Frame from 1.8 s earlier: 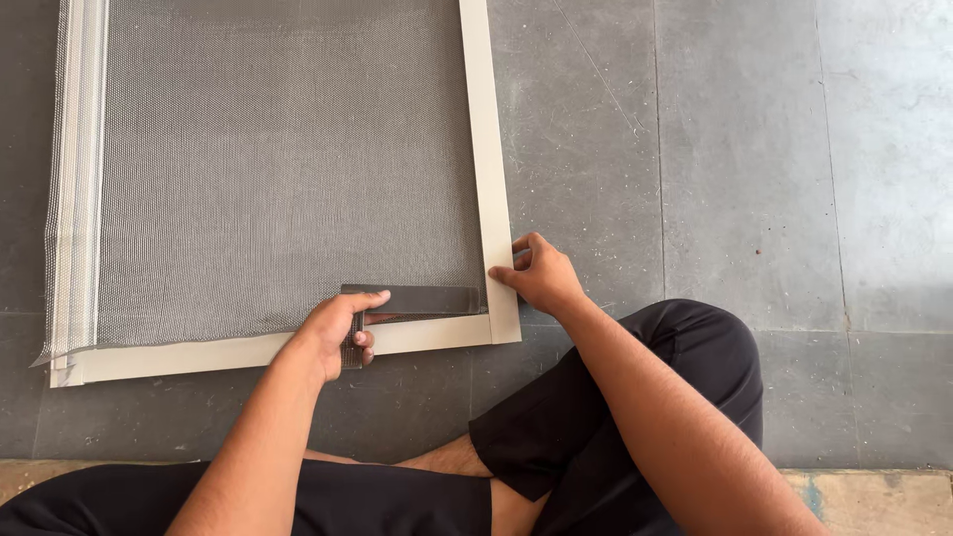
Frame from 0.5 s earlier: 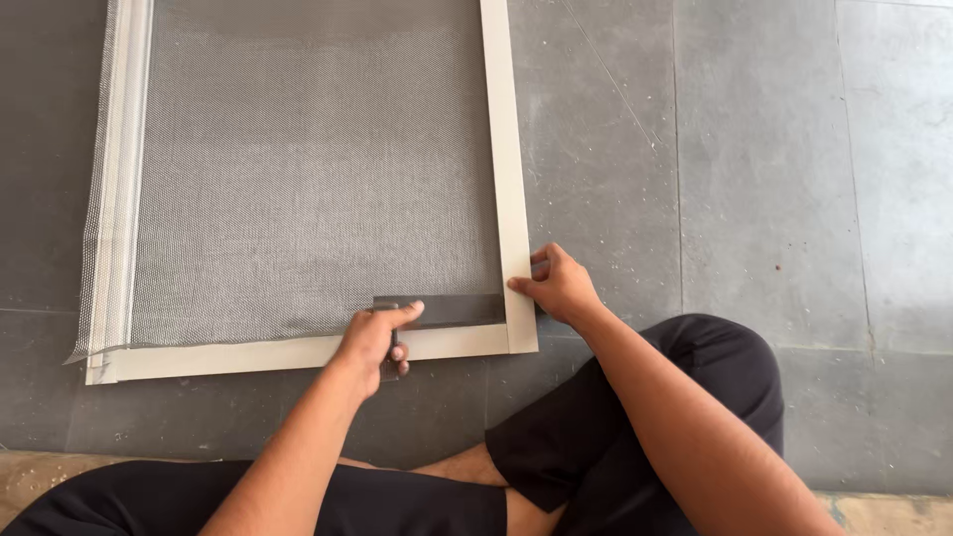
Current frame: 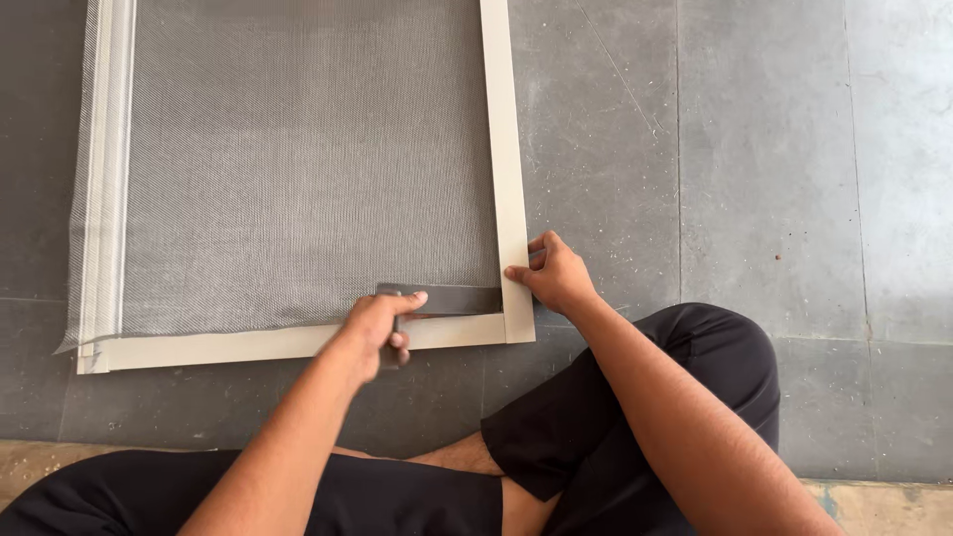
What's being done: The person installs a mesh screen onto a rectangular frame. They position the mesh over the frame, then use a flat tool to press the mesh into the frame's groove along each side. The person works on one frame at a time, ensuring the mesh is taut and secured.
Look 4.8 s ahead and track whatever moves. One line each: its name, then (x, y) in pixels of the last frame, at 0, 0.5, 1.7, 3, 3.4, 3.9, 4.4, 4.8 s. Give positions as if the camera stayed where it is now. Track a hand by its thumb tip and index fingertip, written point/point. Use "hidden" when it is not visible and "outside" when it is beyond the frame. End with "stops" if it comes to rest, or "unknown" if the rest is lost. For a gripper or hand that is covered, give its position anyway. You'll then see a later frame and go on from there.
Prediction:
dark metal L-shaped try square: (433, 299) (422, 302) (456, 247) (443, 198) (490, 232) (443, 227) (437, 288) (442, 285)
left hand: (424, 296)/(418, 315) (406, 294)/(398, 310) (462, 218)/(424, 232) (440, 168)/(414, 199) (446, 252)/(493, 243) (425, 238)/(428, 241) (425, 277)/(414, 296) (430, 274)/(420, 297)
right hand: (510, 273)/(534, 254) (508, 273)/(534, 253) (506, 326)/(537, 248) (517, 345)/(538, 241) (494, 247)/(490, 223) (547, 213)/(529, 212) (521, 251)/(545, 235) (520, 249)/(542, 234)

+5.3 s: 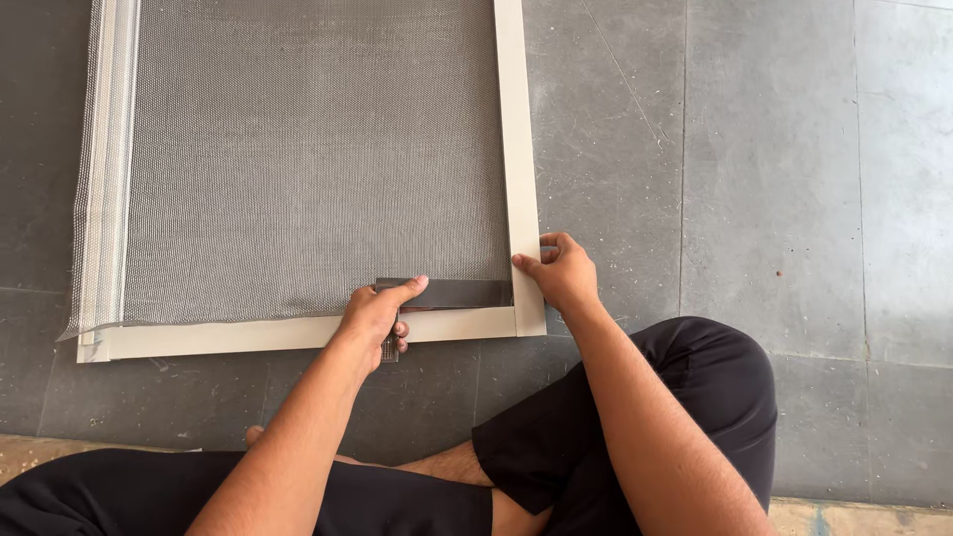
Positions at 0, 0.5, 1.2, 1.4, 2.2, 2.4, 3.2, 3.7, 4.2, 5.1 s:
dark metal L-shaped try square: (436, 293) (441, 296) (489, 231) (533, 199) (496, 259) (504, 225) (411, 241) (418, 244) (435, 246) (512, 200)
left hand: (425, 279)/(414, 302) (435, 285)/(424, 310) (458, 275)/(491, 247) (420, 339)/(405, 287) (346, 323)/(356, 292) (374, 319)/(360, 291) (360, 293)/(359, 285) (364, 290)/(364, 280) (369, 292)/(369, 283) (434, 340)/(431, 309)
right hand: (517, 260)/(540, 245) (516, 261)/(540, 249) (477, 265)/(489, 210) (540, 250)/(543, 186) (531, 297)/(507, 247) (508, 242)/(515, 226) (405, 225)/(424, 220) (410, 234)/(428, 218) (409, 249)/(440, 228) (532, 183)/(547, 196)

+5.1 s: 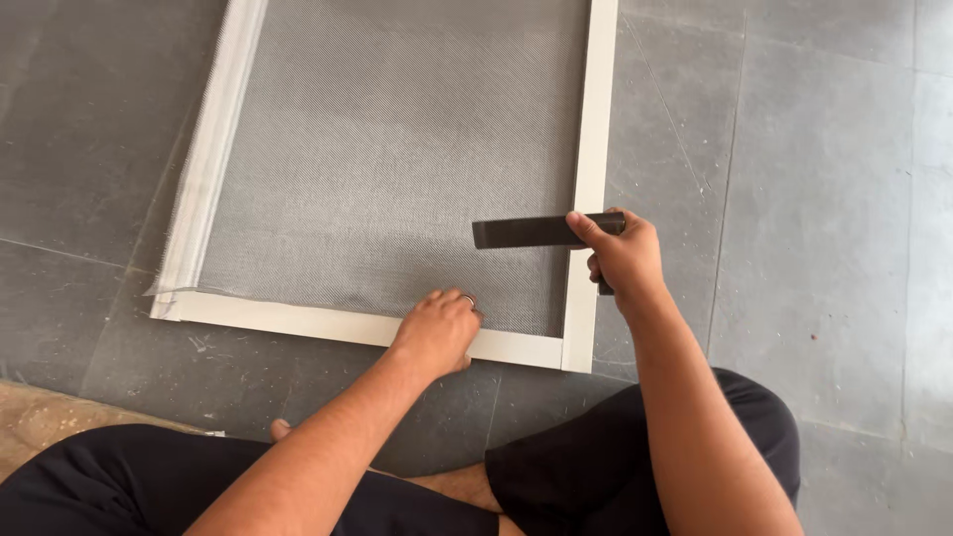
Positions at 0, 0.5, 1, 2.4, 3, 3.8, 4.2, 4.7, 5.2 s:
dark metal L-shaped try square: (551, 231) (548, 225) (547, 226) (439, 255) (394, 277) (434, 255) (374, 253) (362, 249) hidden
left hand: (459, 360)/(459, 329) (472, 361)/(476, 318) (491, 364)/(496, 316) (390, 304)/(381, 300) (389, 312)/(376, 283) (330, 283)/(298, 262) (317, 276)/(275, 250) (316, 276)/(283, 251) (314, 276)/(286, 249)
right hand: (572, 216)/(585, 230) (565, 211)/(581, 225) (564, 211)/(580, 227) (436, 239)/(459, 230) (387, 275)/(401, 257) (438, 238)/(462, 233) (376, 242)/(397, 233) (349, 240)/(371, 229) (336, 285)/(352, 272)

